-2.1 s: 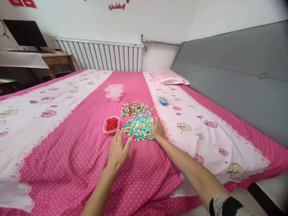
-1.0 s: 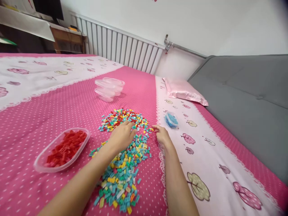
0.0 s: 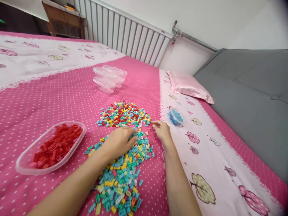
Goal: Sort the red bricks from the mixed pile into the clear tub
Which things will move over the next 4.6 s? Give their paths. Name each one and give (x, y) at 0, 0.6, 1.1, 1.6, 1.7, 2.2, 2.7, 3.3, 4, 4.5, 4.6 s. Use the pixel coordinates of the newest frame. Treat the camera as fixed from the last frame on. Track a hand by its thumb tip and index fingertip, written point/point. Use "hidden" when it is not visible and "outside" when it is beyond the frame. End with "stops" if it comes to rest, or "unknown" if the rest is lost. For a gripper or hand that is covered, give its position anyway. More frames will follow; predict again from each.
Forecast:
left hand: (137, 136)/(137, 135) (115, 114)/(124, 114) (117, 117)/(128, 118) (116, 116)/(127, 118) (115, 116)/(127, 118) (114, 116)/(127, 118) (116, 118)/(129, 119) (112, 116)/(126, 118) stops
right hand: (154, 125)/(151, 122) (151, 122)/(151, 121) (146, 124)/(143, 120) (146, 127)/(146, 124) (146, 127)/(146, 125) (147, 127)/(144, 125) (141, 121)/(142, 119) (150, 125)/(145, 118) (148, 127)/(141, 118) stops

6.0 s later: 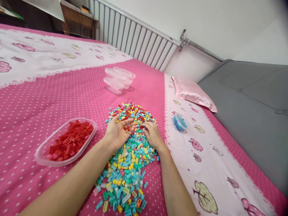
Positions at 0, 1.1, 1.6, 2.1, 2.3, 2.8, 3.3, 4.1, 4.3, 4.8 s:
right hand: (144, 130)/(140, 126) (157, 120)/(155, 114) (158, 127)/(156, 117) (157, 127)/(155, 118) (155, 127)/(154, 116) (147, 125)/(144, 120) (144, 128)/(142, 124) (145, 127)/(142, 125) stops

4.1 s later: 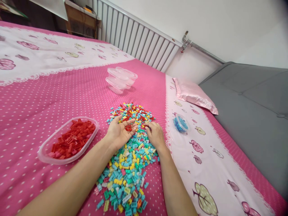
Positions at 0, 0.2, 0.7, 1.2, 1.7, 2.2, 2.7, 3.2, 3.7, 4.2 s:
clear oval tub of red bricks: (69, 140) (69, 140) (69, 140) (69, 140) (69, 140) (69, 140) (69, 140) (69, 140) (69, 140) (80, 139)
handful of small red bricks: (129, 128) (129, 128) (129, 128) (131, 129) (130, 129) (109, 113) (30, 125) (31, 147) hidden hidden
left hand: (124, 117)/(134, 119) (124, 117)/(134, 119) (124, 117)/(134, 119) (127, 118)/(137, 122) (127, 116)/(136, 119) (93, 96)/(108, 94) outside/(12, 99) (6, 127)/(46, 127) (26, 130)/(55, 126) (86, 154)/(71, 131)
right hand: (146, 127)/(143, 125) (147, 126)/(143, 125) (146, 128)/(144, 126) (147, 124)/(146, 121) (161, 118)/(158, 117) (160, 122)/(158, 122) (151, 124)/(147, 124) (150, 126)/(147, 125) (150, 126)/(147, 125) (147, 124)/(141, 126)

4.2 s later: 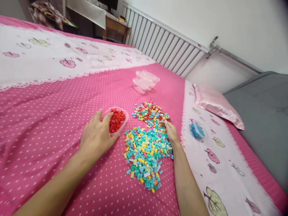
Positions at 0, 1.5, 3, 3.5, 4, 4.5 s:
clear oval tub of red bricks: (116, 121) (110, 114) stops
right hand: (166, 120)/(159, 122) (161, 124)/(158, 120) (156, 127)/(152, 117) (157, 124)/(156, 118) (153, 128)/(150, 121) (156, 125)/(150, 121)

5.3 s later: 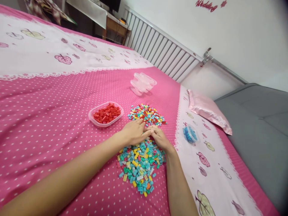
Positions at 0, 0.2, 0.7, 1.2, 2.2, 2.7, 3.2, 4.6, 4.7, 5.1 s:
left hand: (154, 131)/(147, 128) (154, 135)/(148, 135) (143, 115)/(150, 118) (137, 114)/(144, 116) (133, 110)/(141, 113) (134, 110)/(142, 114) (134, 109)/(143, 114) (136, 110)/(144, 115) (137, 111)/(145, 116) (138, 112)/(147, 118)
right hand: (149, 130)/(143, 131) (157, 126)/(152, 123) (153, 124)/(151, 120) (166, 125)/(169, 120) (160, 131)/(161, 128) (158, 131)/(160, 129) (159, 129)/(162, 127) (163, 122)/(164, 120) (160, 122)/(160, 119) (159, 121)/(157, 115)

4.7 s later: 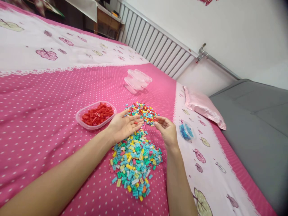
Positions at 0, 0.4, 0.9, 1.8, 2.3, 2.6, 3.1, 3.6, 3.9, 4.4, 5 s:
right hand: (155, 122)/(156, 118) (154, 121)/(152, 115) (156, 126)/(153, 123) (157, 130)/(156, 125) (155, 127)/(154, 126) (156, 123)/(154, 121) (154, 121)/(153, 114) (151, 128)/(148, 122) (156, 129)/(152, 125) (148, 131)/(145, 126) (151, 127)/(149, 122)

